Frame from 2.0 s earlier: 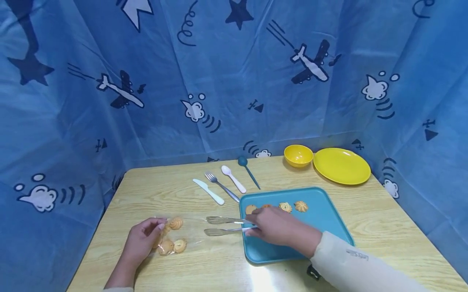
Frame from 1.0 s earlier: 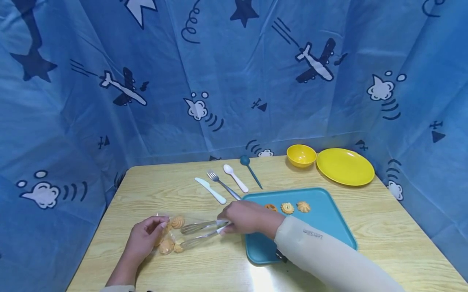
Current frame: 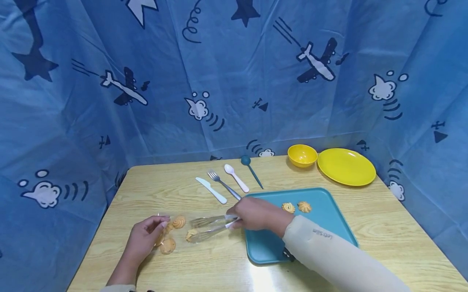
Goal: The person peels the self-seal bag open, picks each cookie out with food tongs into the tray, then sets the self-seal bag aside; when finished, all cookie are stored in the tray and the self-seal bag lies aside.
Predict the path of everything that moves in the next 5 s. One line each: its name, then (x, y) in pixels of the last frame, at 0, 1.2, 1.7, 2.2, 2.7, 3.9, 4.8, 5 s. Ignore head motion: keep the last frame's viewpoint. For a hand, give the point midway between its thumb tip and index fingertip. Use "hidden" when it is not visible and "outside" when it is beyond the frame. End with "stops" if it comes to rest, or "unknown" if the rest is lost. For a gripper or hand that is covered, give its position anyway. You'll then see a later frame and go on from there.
metal food tongs: (216, 225) (236, 218) (311, 203) (346, 209) (349, 212) (233, 222) (205, 224) (203, 224)
pale ring-shaped cookie: (192, 235) (210, 223) (283, 198) (317, 202) (320, 205) stops
right hand: (232, 222) (249, 215) (319, 204) (354, 213) (355, 215) (246, 220) (220, 224) (218, 222)

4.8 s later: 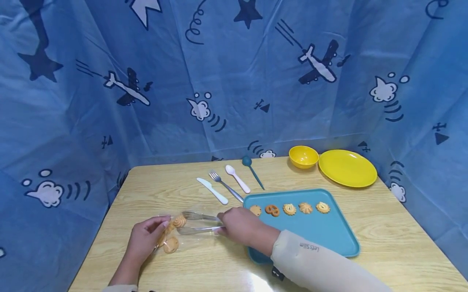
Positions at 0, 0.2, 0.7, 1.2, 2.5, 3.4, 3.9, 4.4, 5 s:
metal food tongs: (206, 224) (205, 224) (206, 225) (206, 224) (205, 222) (204, 222) (214, 224) (219, 224) (219, 223)
golden swirl cookie: (179, 221) (179, 221) (179, 221) (179, 221) (179, 221) (183, 223) (194, 224) (198, 223) (198, 221)
right hand: (221, 225) (219, 222) (220, 220) (220, 224) (222, 225) (219, 225) (229, 225) (234, 227) (233, 224)

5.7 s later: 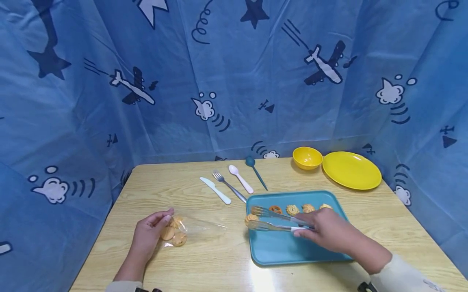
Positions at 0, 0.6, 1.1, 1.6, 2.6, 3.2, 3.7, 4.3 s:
metal food tongs: (281, 221) (292, 235) (275, 227) (232, 219) (209, 218) (198, 218) (202, 222) (202, 221)
golden swirl cookie: (252, 221) (263, 235) (263, 240) stops
right hand: (289, 221) (301, 233) (285, 225) (248, 219) (224, 218) (215, 217) stops

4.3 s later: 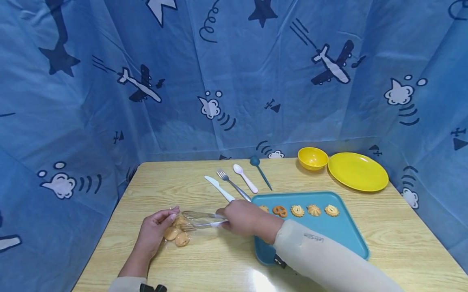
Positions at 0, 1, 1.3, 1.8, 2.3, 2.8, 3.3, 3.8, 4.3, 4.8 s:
metal food tongs: (206, 220) (208, 220) (205, 219) (216, 219) (215, 218) (215, 219) (229, 220) (218, 225) (223, 223) (226, 225)
star-shaped ridged cookie: (180, 221) (183, 222) (183, 220) (193, 221) (193, 222) (193, 223) (195, 228) (194, 230) (200, 227) (202, 226)
right hand: (221, 219) (225, 220) (221, 219) (232, 220) (229, 217) (231, 217) (242, 218) (231, 221) (237, 218) (238, 221)

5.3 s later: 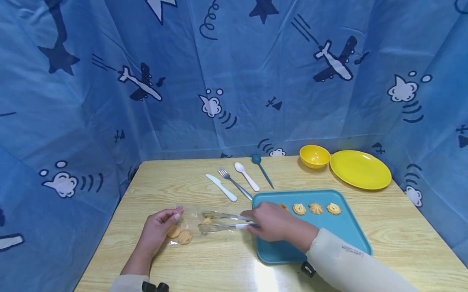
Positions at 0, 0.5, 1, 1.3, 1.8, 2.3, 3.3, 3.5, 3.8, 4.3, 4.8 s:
metal food tongs: (230, 221) (249, 218) (306, 224) (318, 230) (323, 236) (287, 225) (221, 224) (215, 223) (212, 223) (218, 220) (212, 225)
star-shaped ridged cookie: (207, 223) (223, 217) (277, 217) (286, 225) (290, 230) stops
right hand: (242, 218) (262, 216) (316, 224) (326, 232) (330, 238) (298, 226) (235, 219) (230, 218) (228, 221) (232, 217) (227, 219)

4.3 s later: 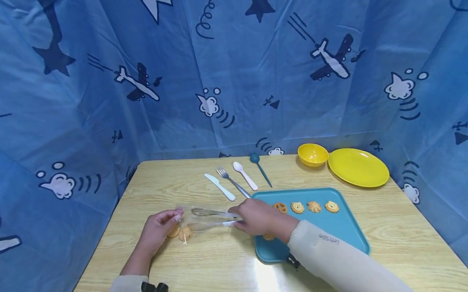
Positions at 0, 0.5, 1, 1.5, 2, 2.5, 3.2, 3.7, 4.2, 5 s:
metal food tongs: (216, 219) (210, 225) (207, 227) (224, 219) (224, 220) (244, 217) (330, 227) (341, 232) (330, 220) (225, 221)
flat round cookie: (185, 234) (185, 234) (185, 234) (202, 226) (203, 224) (220, 219) (297, 221) (307, 226) stops
right hand: (230, 216) (225, 219) (222, 220) (239, 216) (240, 218) (258, 214) (336, 226) (347, 234) (336, 223) (240, 217)

